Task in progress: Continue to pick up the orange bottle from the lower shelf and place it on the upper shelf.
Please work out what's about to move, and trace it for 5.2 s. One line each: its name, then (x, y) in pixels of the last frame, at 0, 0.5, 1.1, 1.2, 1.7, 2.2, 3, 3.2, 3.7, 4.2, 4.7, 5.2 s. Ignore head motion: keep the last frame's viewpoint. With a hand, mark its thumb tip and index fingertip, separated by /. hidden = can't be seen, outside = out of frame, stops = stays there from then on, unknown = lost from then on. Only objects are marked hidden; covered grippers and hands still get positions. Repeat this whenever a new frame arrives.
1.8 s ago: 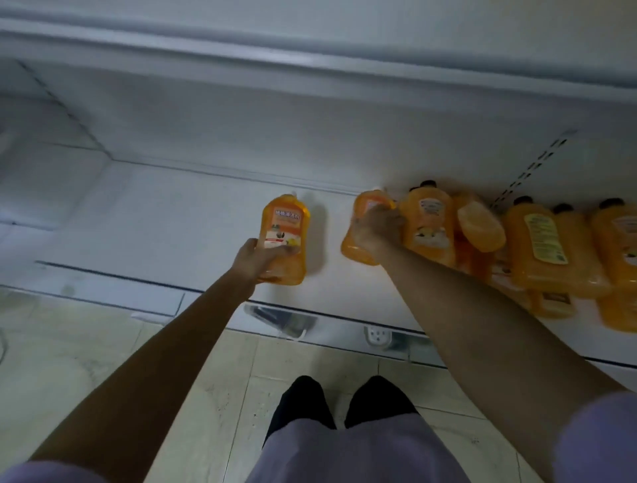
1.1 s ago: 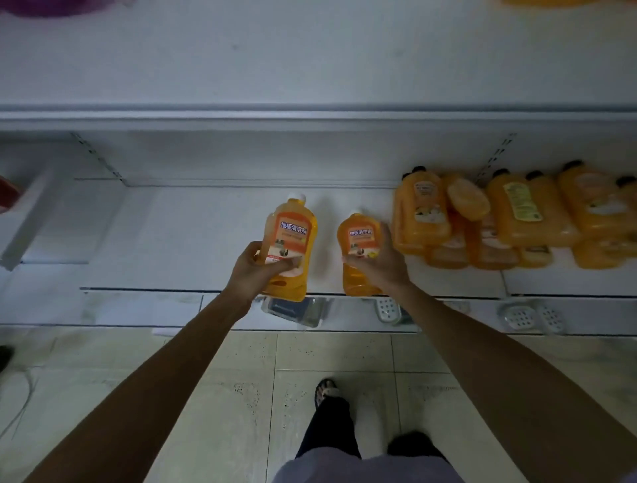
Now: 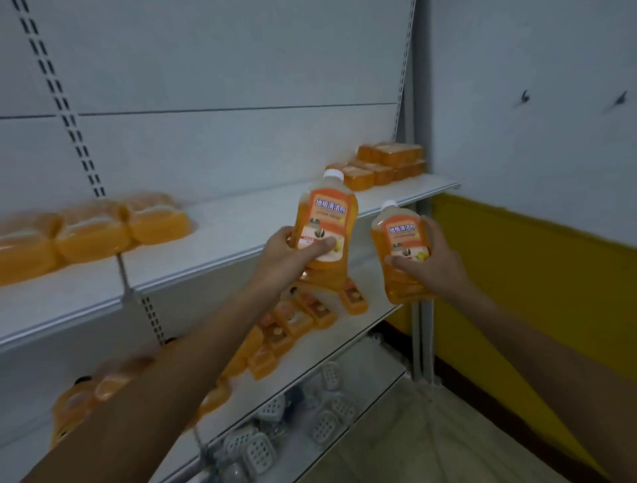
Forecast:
clear orange bottle with white cap: (325, 231) (323, 139) (319, 150) (321, 152) (342, 131) (359, 149) (363, 143) stops
clear orange bottle with white cap: (402, 254) (381, 156) (353, 154) (353, 159) stops
wide orange bottle with black cap: (76, 406) (76, 406) (76, 406) (76, 406) (76, 406) (76, 406) (76, 406) (76, 406) (76, 406) (76, 406) (76, 406) (77, 421)
left hand: (332, 238)/(317, 234) (333, 134)/(315, 133) (338, 143)/(316, 144) (339, 144)/(318, 147) (361, 117)/(337, 122) (365, 128)/(355, 135) (349, 144)/(334, 141) (321, 173)/(306, 172) (270, 363)/(259, 361) (173, 448)/(164, 446) outside (69, 425)/(43, 453)
right hand: (386, 256)/(417, 214) (369, 153)/(391, 123) (343, 149)/(344, 132) (343, 148)/(348, 146) (375, 114)/(369, 124) (384, 137)/(372, 143) (353, 122)/(345, 106) (320, 158)/(307, 141) (277, 318)/(254, 306) (207, 388)/(199, 381) (129, 388)/(140, 381) (109, 371)/(137, 374)

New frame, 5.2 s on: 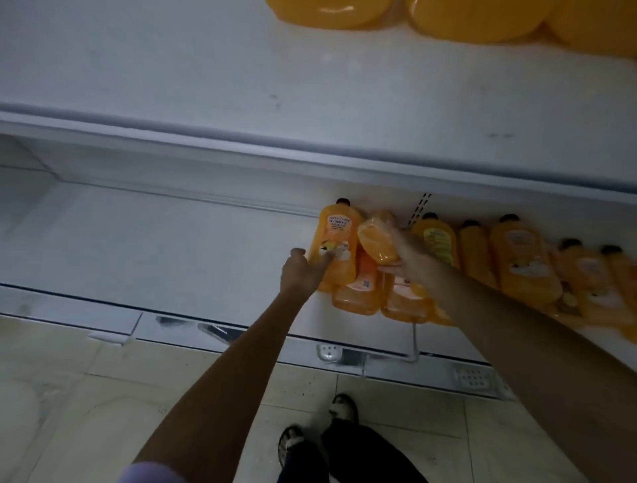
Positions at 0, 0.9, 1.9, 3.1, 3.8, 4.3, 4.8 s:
wide orange bottle with black cap: (335, 244) (239, 318) hidden outside stops
wide orange bottle with black cap: (379, 239) (325, 314) hidden outside stops
left hand: (334, 248)/(304, 250) (252, 335)/(223, 325) unknown
right hand: (379, 216)/(390, 231) (316, 328)/(327, 286) unknown

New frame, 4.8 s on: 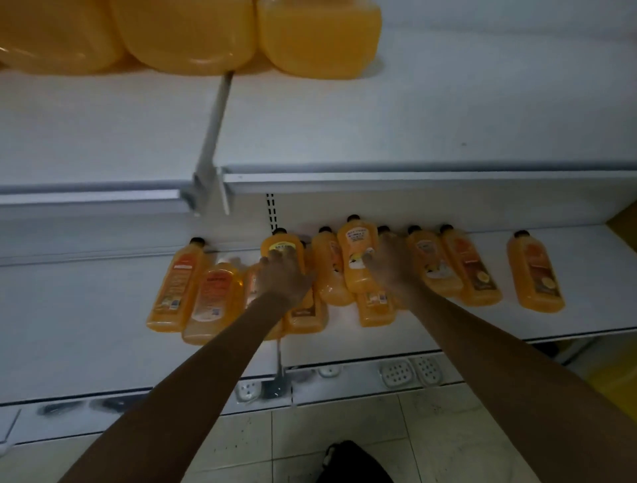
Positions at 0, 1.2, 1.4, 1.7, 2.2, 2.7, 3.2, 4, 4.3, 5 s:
wide orange bottle with black cap: (283, 259) (176, 358) (52, 424) outside hidden hidden hidden outside stops
wide orange bottle with black cap: (359, 254) (312, 329) (235, 380) outside hidden hidden outside outside stops
left hand: (311, 266)/(287, 251) (180, 378)/(161, 345) outside/(54, 418) unknown
right hand: (363, 248)/(377, 245) (293, 337)/(308, 300) (226, 374)/(229, 340) (143, 428)/outside unknown

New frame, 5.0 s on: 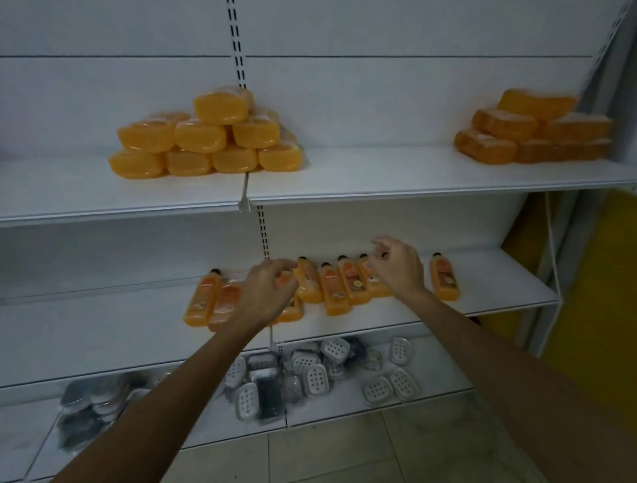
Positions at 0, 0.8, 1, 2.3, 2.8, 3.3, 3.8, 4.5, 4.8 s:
wide orange bottle with black cap: (309, 280) (306, 279) (304, 282) outside outside (150, 76) (176, 109) (164, 106) (164, 106)
wide orange bottle with black cap: (373, 276) (373, 275) (371, 276) (155, 333) (83, 150) (190, 28) (200, 61) (204, 79) (204, 79)
left hand: (294, 277)/(296, 262) (315, 278)/(296, 279) (321, 279)/(292, 277) (24, 394)/outside outside (148, 65)/(119, 53) (154, 72)/(148, 85) (127, 131)/(124, 107) (168, 183)/(172, 159)
right hand: (370, 253)/(372, 239) (374, 273)/(379, 276) (362, 277)/(375, 274) (132, 344)/(152, 288) (42, 145)/(81, 84) (163, 3)/outside (170, 27)/(202, 36) (221, 28)/(215, 58) (256, 92)/(281, 78)

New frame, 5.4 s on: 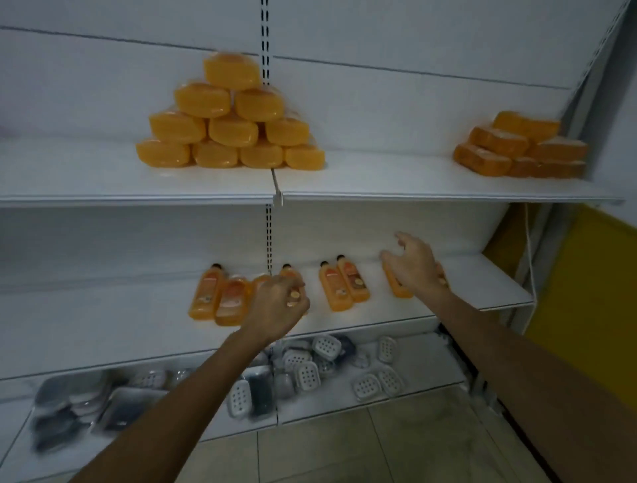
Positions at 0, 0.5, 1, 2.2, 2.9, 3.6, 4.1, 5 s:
clear orange bottle with white cap: (233, 300) (233, 300) (235, 299) (247, 341) (476, 253) (548, 107) (542, 92) (539, 108)
clear orange bottle with white cap: (265, 295) (265, 295) (263, 294) (287, 329) (544, 279) (596, 135) (566, 120) (572, 126)
left hand: (306, 294)/(305, 280) (253, 322)/(246, 318) (243, 309)/(234, 294) (251, 325)/(255, 331) (496, 242)/(473, 236) (565, 95)/(543, 97) (557, 74)/(537, 65) (550, 73)/(525, 86)
right hand: (380, 252)/(395, 234) (320, 305)/(329, 294) (254, 300)/(268, 285) (270, 336)/(291, 324) (523, 285)/(555, 266) (582, 136)/(619, 119) (561, 112)/(563, 112) (584, 79)/(579, 71)

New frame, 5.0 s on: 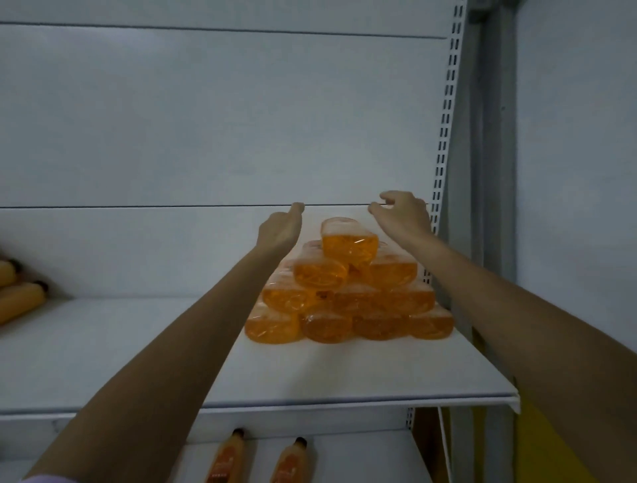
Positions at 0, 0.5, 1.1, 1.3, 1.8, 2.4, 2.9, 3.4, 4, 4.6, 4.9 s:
slim orange juice bottle: (227, 458) (227, 458) (227, 458) (227, 458) (222, 480) outside hidden hidden outside outside outside
slim orange juice bottle: (292, 462) (292, 462) (292, 462) (292, 462) outside outside outside outside outside outside outside
left hand: (297, 201)/(294, 216) outside outside outside (227, 481)/(201, 480) outside unknown
right hand: (369, 202)/(379, 190) (9, 302)/(35, 263) outside outside outside outside/(170, 481) outside outside outside outside outside

